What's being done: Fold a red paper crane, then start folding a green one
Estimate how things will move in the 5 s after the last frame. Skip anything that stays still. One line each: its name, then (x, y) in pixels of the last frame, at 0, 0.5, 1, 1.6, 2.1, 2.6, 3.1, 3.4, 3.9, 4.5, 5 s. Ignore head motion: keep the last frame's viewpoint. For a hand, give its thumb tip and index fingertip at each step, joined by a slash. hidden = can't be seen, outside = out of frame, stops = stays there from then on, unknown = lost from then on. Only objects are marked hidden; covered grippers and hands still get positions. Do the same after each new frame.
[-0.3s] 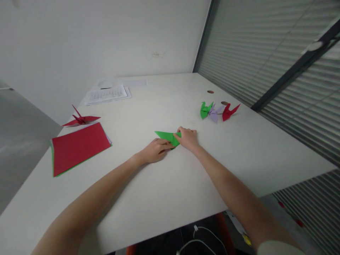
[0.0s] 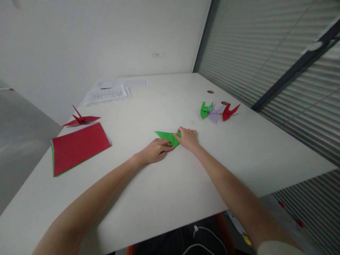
left hand: (167, 150)/(175, 150) (168, 151)/(176, 150) (169, 152)/(176, 150) (170, 152)/(175, 152) (169, 153)/(175, 150) (169, 152)/(174, 150) (169, 153)/(174, 150) (169, 153)/(176, 147) (172, 156)/(173, 153) stops
right hand: (175, 133)/(178, 133) (175, 133)/(178, 133) (174, 134)/(178, 133) (171, 152)/(171, 141) (174, 155)/(172, 141) (194, 139)/(193, 134) (184, 149)/(180, 140) (182, 148)/(180, 139) (184, 143)/(183, 137) stops

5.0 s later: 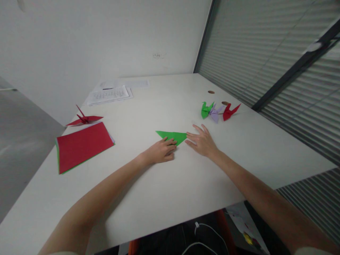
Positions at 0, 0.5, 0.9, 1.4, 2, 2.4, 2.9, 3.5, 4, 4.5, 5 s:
folded green origami paper: (174, 137) (174, 138) (174, 138) (174, 138) (172, 137) (172, 138) (173, 140) (172, 129) (164, 136) (166, 135) (167, 137)
left hand: (173, 155)/(176, 151) (173, 156)/(177, 150) (172, 156)/(178, 150) (171, 155)/(178, 150) (173, 152)/(178, 146) (167, 145)/(164, 133) (166, 144)/(164, 132) (165, 134)/(164, 132) (166, 128)/(159, 133) (168, 129)/(157, 130) (171, 134)/(160, 134)
right hand: (185, 141)/(183, 136) (188, 141)/(184, 136) (191, 141)/(187, 137) (192, 139)/(190, 137) (174, 139)/(176, 142) (171, 142)/(175, 143) (177, 140)/(179, 133) (178, 133)/(180, 133) (170, 145)/(169, 150) (174, 137)/(174, 137) (172, 138)/(171, 138)

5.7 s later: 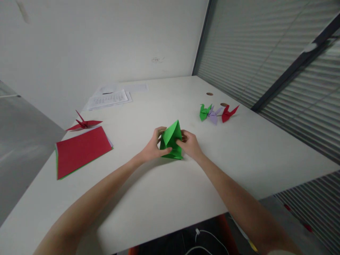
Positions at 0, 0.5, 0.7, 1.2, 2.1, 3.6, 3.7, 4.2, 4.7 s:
folded green origami paper: (172, 141) (170, 148) (172, 150) (168, 135) (174, 142) (170, 146) (170, 147) (172, 152) (172, 148)
left hand: (173, 150)/(167, 131) (165, 132)/(169, 134) (168, 134)/(170, 136) (158, 128)/(159, 124) (169, 137)/(171, 134) (168, 134)/(168, 139) (168, 134)/(169, 139) (172, 139)/(172, 144) (170, 138)/(169, 139)
right hand: (176, 141)/(174, 137) (175, 144)/(167, 142) (175, 142)/(170, 140) (186, 126)/(179, 131) (180, 136)/(179, 134) (177, 135)/(176, 139) (177, 135)/(177, 138) (174, 138)/(174, 140) (177, 135)/(178, 137)

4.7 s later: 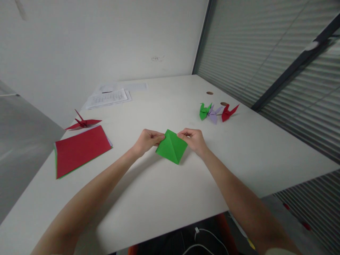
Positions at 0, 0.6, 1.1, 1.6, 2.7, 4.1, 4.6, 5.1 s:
left hand: (169, 137)/(168, 138) (166, 142)/(165, 142) (164, 144)/(161, 142) (173, 155)/(177, 149) (174, 156)/(178, 152) (176, 159)/(171, 151) stops
right hand: (177, 134)/(178, 136) (179, 132)/(179, 134) (177, 134)/(177, 137) (176, 138)/(176, 140) (165, 123)/(173, 132) (167, 128)/(175, 136) (160, 125)/(167, 133) (159, 122)/(167, 130)

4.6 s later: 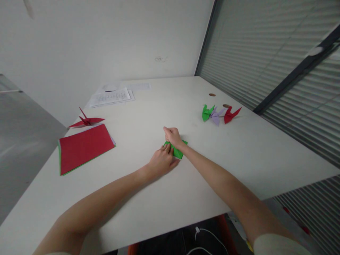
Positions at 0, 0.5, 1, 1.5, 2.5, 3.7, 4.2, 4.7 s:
folded green origami paper: (175, 148) (175, 148) (175, 148) (168, 148) (170, 148) (169, 140) (169, 140) (172, 145)
left hand: (178, 159)/(173, 151) (179, 159)/(173, 152) (179, 160)/(173, 153) (173, 152)/(173, 146) (175, 157)/(173, 144) (166, 146)/(167, 144) (167, 149)/(166, 147) (166, 151)/(173, 149)
right hand: (163, 125)/(170, 134) (163, 122)/(170, 130) (175, 124)/(182, 133) (176, 138)/(175, 138) (179, 138)/(179, 140) (177, 150)/(173, 146) (176, 146)/(176, 148) (177, 140)/(177, 135)

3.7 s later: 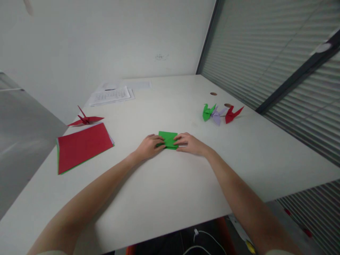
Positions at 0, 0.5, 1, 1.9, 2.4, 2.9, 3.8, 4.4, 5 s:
folded green origami paper: (168, 140) (168, 140) (171, 145) (168, 144) (166, 147) (164, 144) (173, 146) stops
left hand: (165, 146)/(166, 144) (166, 149)/(165, 147) (165, 151)/(172, 149) (166, 152)/(168, 153) (170, 151)/(170, 151) (170, 155)/(169, 147) (173, 163)/(175, 157) (173, 166)/(174, 166) (169, 162)/(174, 163)
right hand: (176, 150)/(173, 146) (175, 146)/(175, 148) (176, 140)/(176, 135) (173, 146)/(170, 144) (174, 144)/(169, 142) (173, 151)/(170, 149) (181, 140)/(178, 142) (178, 140)/(178, 142) (177, 140)/(177, 142)

